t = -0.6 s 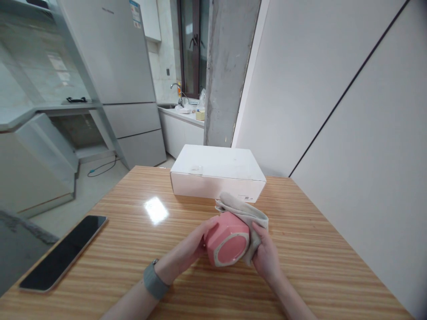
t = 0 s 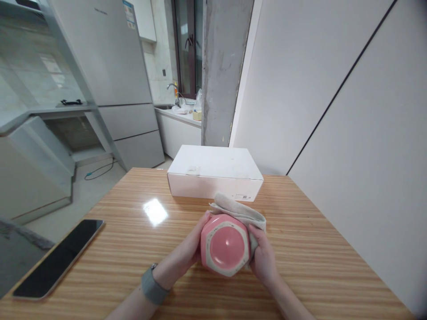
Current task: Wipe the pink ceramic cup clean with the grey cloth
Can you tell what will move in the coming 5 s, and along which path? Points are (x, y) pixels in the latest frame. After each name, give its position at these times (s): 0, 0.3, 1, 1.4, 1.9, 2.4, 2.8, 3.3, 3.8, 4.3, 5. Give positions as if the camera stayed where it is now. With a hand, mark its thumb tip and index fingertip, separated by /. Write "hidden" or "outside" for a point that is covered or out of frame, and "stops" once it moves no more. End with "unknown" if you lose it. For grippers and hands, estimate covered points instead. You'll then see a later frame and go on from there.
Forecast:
pink ceramic cup: (225, 244) (231, 243) (223, 239) (221, 241) (233, 241) (226, 240) (232, 236) (231, 238) (228, 237) (232, 235) (232, 237)
left hand: (210, 212)/(228, 223) (215, 218)/(238, 236) (220, 222)/(227, 213) (219, 224)/(222, 210) (231, 246)/(224, 217) (222, 223)/(221, 219) (239, 268)/(219, 208) (240, 269)/(222, 209) (228, 237)/(217, 214) (240, 264)/(222, 209) (236, 256)/(221, 212)
right hand: (246, 221)/(242, 222) (252, 217)/(242, 216) (244, 219)/(235, 214) (237, 227)/(231, 218) (246, 217)/(234, 213) (239, 226)/(231, 215) (246, 217)/(235, 214) (248, 216)/(234, 214) (245, 218)/(232, 216) (249, 214)/(234, 211) (247, 217)/(233, 213)

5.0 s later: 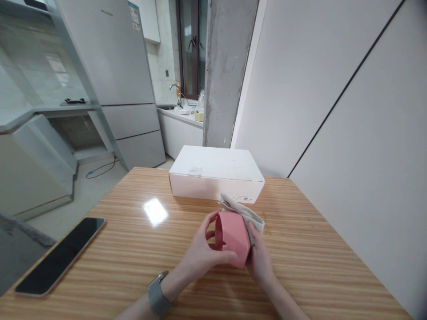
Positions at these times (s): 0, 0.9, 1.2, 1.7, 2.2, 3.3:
left hand: (237, 257)/(221, 213) (231, 246)/(222, 222) (238, 272)/(221, 210) (242, 275)/(229, 213) (238, 256)/(221, 214) (239, 268)/(218, 207)

